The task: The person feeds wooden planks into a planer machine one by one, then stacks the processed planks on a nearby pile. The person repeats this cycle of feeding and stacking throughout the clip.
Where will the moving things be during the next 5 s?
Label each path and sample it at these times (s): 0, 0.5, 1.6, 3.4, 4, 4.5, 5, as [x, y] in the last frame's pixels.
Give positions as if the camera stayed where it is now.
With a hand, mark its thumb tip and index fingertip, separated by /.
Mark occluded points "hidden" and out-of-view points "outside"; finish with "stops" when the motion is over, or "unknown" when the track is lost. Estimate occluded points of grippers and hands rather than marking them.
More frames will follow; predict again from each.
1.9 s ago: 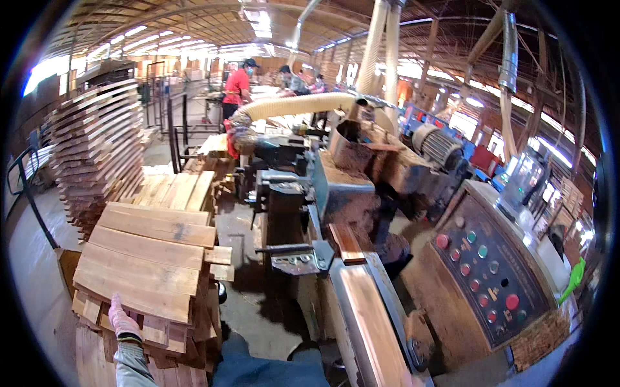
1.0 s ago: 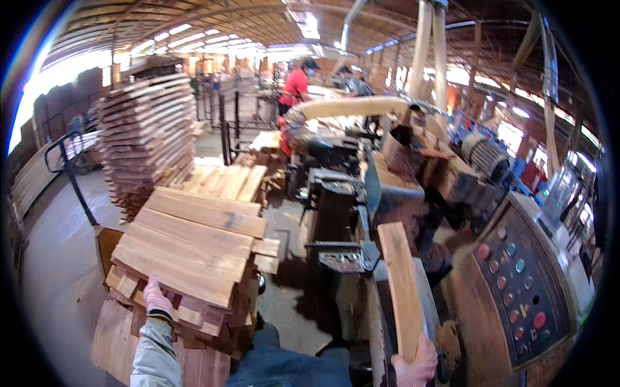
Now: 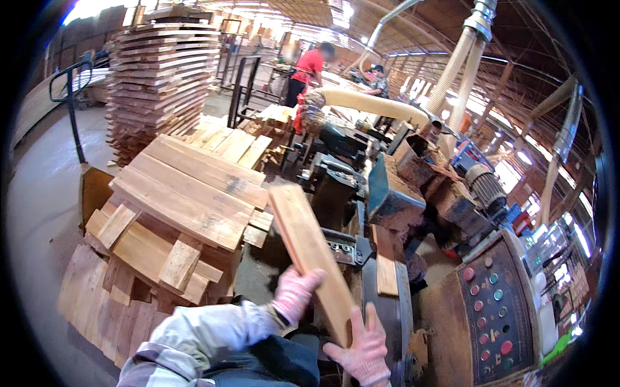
wooden plank: [312, 261] [427, 323] [387, 299] hidden hidden hidden hidden
wooden plank: [174, 210] [174, 210] [176, 220] [388, 316] [385, 261] [382, 233] hidden
wooden plank: [189, 191] [189, 191] [189, 191] [182, 196] [247, 223] [384, 319] [421, 242]
wooden plank: [203, 172] [203, 172] [203, 172] [203, 172] [203, 172] [203, 172] [212, 186]
left hand: [322, 271]/[320, 266] [302, 264]/[300, 246] [144, 208]/[152, 204] [168, 182]/[170, 187] [241, 216]/[238, 216] [313, 221]/[310, 207] [235, 184]/[223, 167]
right hand: [328, 348]/[358, 309] [380, 384]/[412, 376] [373, 347]/[383, 337] [372, 385]/[390, 373] [360, 290]/[370, 272] outside [385, 314]/[417, 303]

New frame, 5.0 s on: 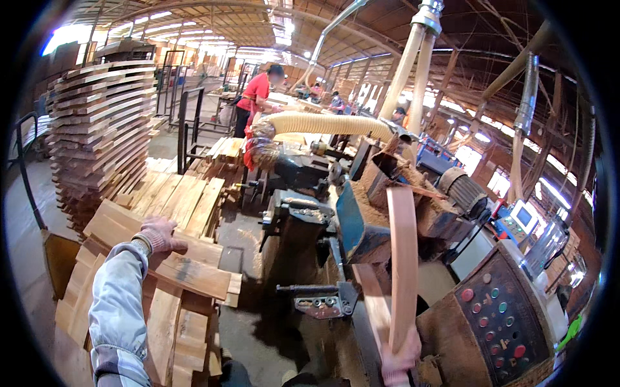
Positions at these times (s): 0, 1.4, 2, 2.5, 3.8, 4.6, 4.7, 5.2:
wooden plank: [403, 268] [365, 295] hidden hidden hidden hidden hidden hidden
wooden plank: [160, 259] [298, 306] [430, 324] [378, 302] hidden hidden hidden hidden
wooden plank: [192, 247] [192, 247] [145, 259] [177, 264] [370, 348] [398, 259] [385, 277] [383, 351]
wooden plank: [163, 327] [163, 327] [163, 327] [163, 327] [390, 368] [371, 299] stops
wooden plank: [85, 298] [85, 298] [85, 298] [85, 298] [85, 298] [85, 298] [85, 298] [111, 297]
left hand: [185, 248]/[169, 229] [319, 353]/[338, 336] [158, 272]/[167, 250] [158, 299]/[146, 265] [364, 337]/[366, 329] [219, 283]/[216, 247] [161, 263]/[149, 229] [111, 273]/[107, 275]
right hand: [382, 348]/[412, 328] outside/[370, 361] outside [381, 383]/[405, 361] outside [380, 334]/[408, 315] [375, 352]/[402, 329] outside

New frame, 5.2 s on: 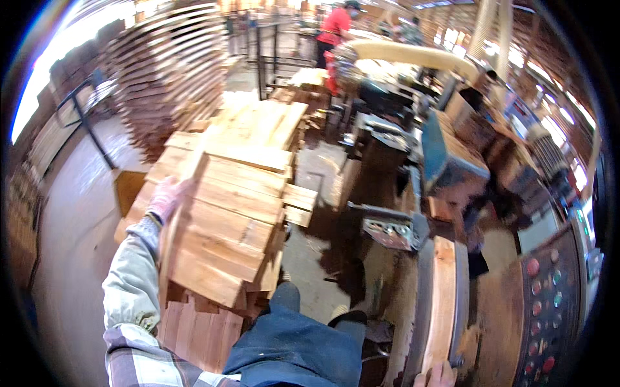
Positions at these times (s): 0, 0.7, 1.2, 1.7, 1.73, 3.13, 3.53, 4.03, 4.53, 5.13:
wooden plank: [441, 305] [442, 249] hidden hidden hidden hidden hidden hidden hidden hidden
wooden plank: [181, 205] [419, 292] [447, 278] [436, 261] [436, 261] hidden hidden hidden hidden hidden
wooden plank: [194, 271] [194, 271] [182, 255] [223, 238] [235, 241] [443, 312] [446, 274] [442, 239] hidden hidden
wooden plank: [215, 224] [215, 224] [215, 224] [215, 224] [215, 224] [215, 224] [222, 194] [384, 250] [474, 325] [448, 271]
wooden plank: hidden [222, 171] [222, 171] [222, 171] [222, 171] [222, 171] [222, 171] [222, 171] [222, 171] [236, 200]
wooden plank: hidden [230, 149] [230, 149] [230, 149] [230, 149] [230, 149] [230, 149] [230, 149] [228, 150] [218, 175]
left hand: [186, 185]/[182, 188] [305, 252]/[277, 226] [162, 249]/[161, 250] [225, 225]/[223, 223] [242, 230]/[238, 226] [198, 200]/[193, 189] [194, 184]/[198, 184] [392, 273]/[390, 266] [255, 157]/[245, 145] [239, 187]/[225, 177]
right hand: [421, 374]/[439, 360] [391, 386]/[420, 361] [438, 315]/[450, 305] [348, 311]/[354, 272] [344, 318]/[348, 275] [401, 376]/[436, 363] [425, 341]/[438, 329] [389, 346]/[418, 311] [425, 385]/[456, 375] [418, 349]/[450, 331]

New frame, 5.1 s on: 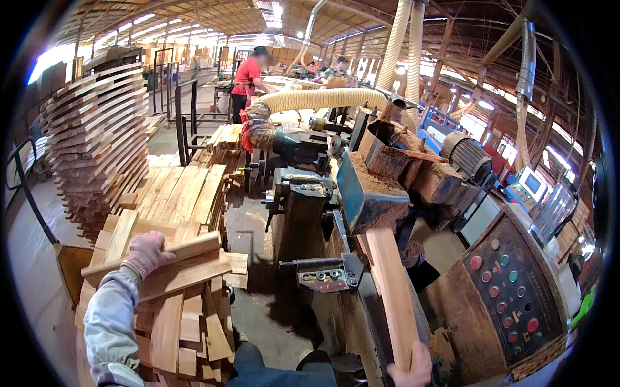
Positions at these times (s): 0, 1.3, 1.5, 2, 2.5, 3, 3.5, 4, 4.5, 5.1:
wooden plank: [395, 295] [383, 255] hidden hidden hidden hidden hidden hidden hidden hidden
wooden plank: [176, 275] [390, 351] [391, 326] [391, 326] hidden hidden hidden hidden hidden hidden
wooden plank: [155, 253] [414, 352] [428, 318] [409, 256] [394, 308] [388, 296] hidden hidden hidden hidden
wooden plank: [168, 324] [168, 324] [168, 324] [158, 267] [122, 272] [230, 305] [397, 350] [386, 278] [386, 278] hidden
wooden plank: [120, 237] [120, 237] [120, 237] [120, 237] [117, 259] [238, 287] [415, 343] [406, 211] [387, 323] hidden
wooden plank: hidden [139, 368] [139, 368] [139, 368] [139, 368] [139, 368] [139, 368] [134, 344] [130, 324] [183, 351]
wooden plank: hidden hidden hidden hidden [131, 328] [131, 328] [131, 328] [131, 328] [131, 328] [263, 355]
left hand: [176, 263]/[162, 254] [335, 309]/[320, 272] [232, 299]/[205, 264] [159, 297]/[136, 274] [124, 292]/[99, 267] [251, 308]/[233, 286] [253, 331]/[220, 306] [128, 335]/[123, 338] [129, 310]/[131, 316] [233, 299]/[229, 295]
right hand: [393, 368]/[417, 344] outside outside/[433, 378] [403, 332]/[425, 310] outside/[423, 372] [349, 339]/[353, 304] outside [405, 293]/[427, 276] [410, 378]/[423, 357] [377, 329]/[384, 303]

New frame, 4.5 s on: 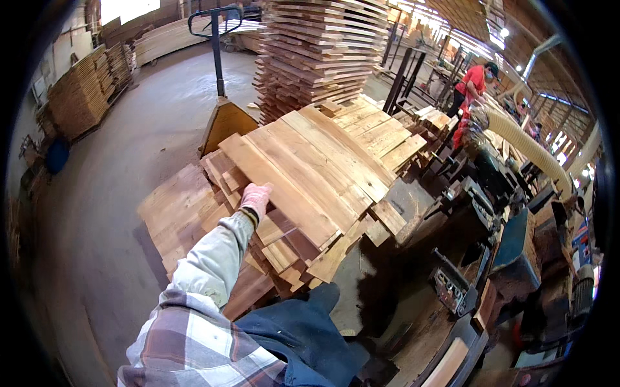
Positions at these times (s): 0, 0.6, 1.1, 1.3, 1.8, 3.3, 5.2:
wooden plank: [279, 191] [340, 244] outside [456, 386] [509, 288] hidden hidden
wooden plank: [302, 182] [384, 295] [429, 359] [440, 376] [479, 310] hidden hidden
wooden plank: [318, 169] [318, 169] [318, 169] [318, 169] [294, 179] [454, 364] hidden
wooden plank: [336, 155] [336, 155] [336, 155] [336, 155] [336, 155] [336, 155] [432, 291]
wooden plank: [349, 145] [349, 145] [349, 145] [349, 145] [349, 145] [349, 145] [455, 292]
left hand: [274, 182]/[270, 187] [380, 244]/[375, 239] [426, 328]/[427, 321] [371, 237]/[369, 230] [296, 171]/[292, 178] [432, 289]/[436, 274] [417, 345]/[448, 343]
right hand: outside [438, 360]/[462, 346] outside outside [465, 345]/[487, 344] outside [388, 386]/[431, 375]

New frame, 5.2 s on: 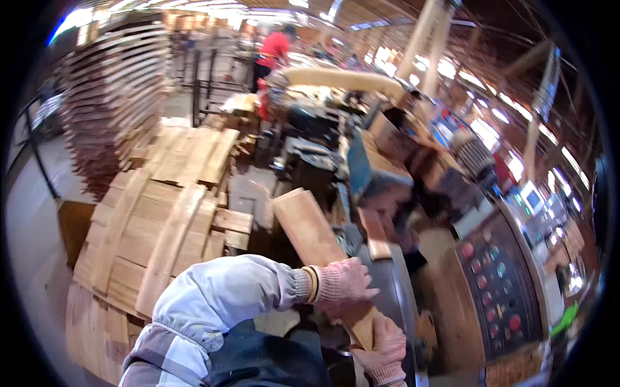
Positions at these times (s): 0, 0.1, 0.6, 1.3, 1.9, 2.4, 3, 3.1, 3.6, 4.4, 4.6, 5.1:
wooden plank: [312, 259] [358, 313] [377, 243] [377, 243] hidden hidden hidden hidden hidden hidden hidden hidden
wooden plank: [324, 253] [372, 305] [420, 238] [384, 294] [378, 270] hidden hidden hidden hidden hidden hidden hidden
wooden plank: [170, 250] [170, 250] [145, 225] [126, 202] [241, 254] [414, 300] [411, 215] [404, 247] [392, 281] [369, 227] hidden hidden
wooden plank: [118, 227] [118, 227] [125, 218] [131, 208] [261, 256] [380, 240] [380, 240] [380, 240] hidden hidden hidden hidden
bunch of narrow wooden slats: hidden hidden hidden [135, 302] [135, 302] [135, 302] [133, 285] [133, 284] [137, 273] [379, 308] [407, 314] [415, 213]
left hand: [337, 307]/[363, 286] [362, 318]/[394, 296] [192, 261]/[182, 236] [120, 245]/[100, 223] [272, 269]/[257, 254] [139, 296]/[148, 303] [131, 284]/[129, 289] [128, 286]/[128, 292] [135, 275]/[138, 277] [368, 322]/[362, 307] [252, 263]/[241, 254] [137, 241]/[139, 241]
right hand: [352, 348]/[375, 315] [367, 382]/[396, 356] [382, 310]/[417, 296] [390, 372]/[409, 357] [327, 310]/[337, 276] [400, 385]/[419, 371] [386, 285]/[412, 272] [383, 316]/[408, 301] [388, 344]/[400, 330] [381, 383]/[405, 357] [390, 386]/[418, 367] [386, 283]/[417, 269]

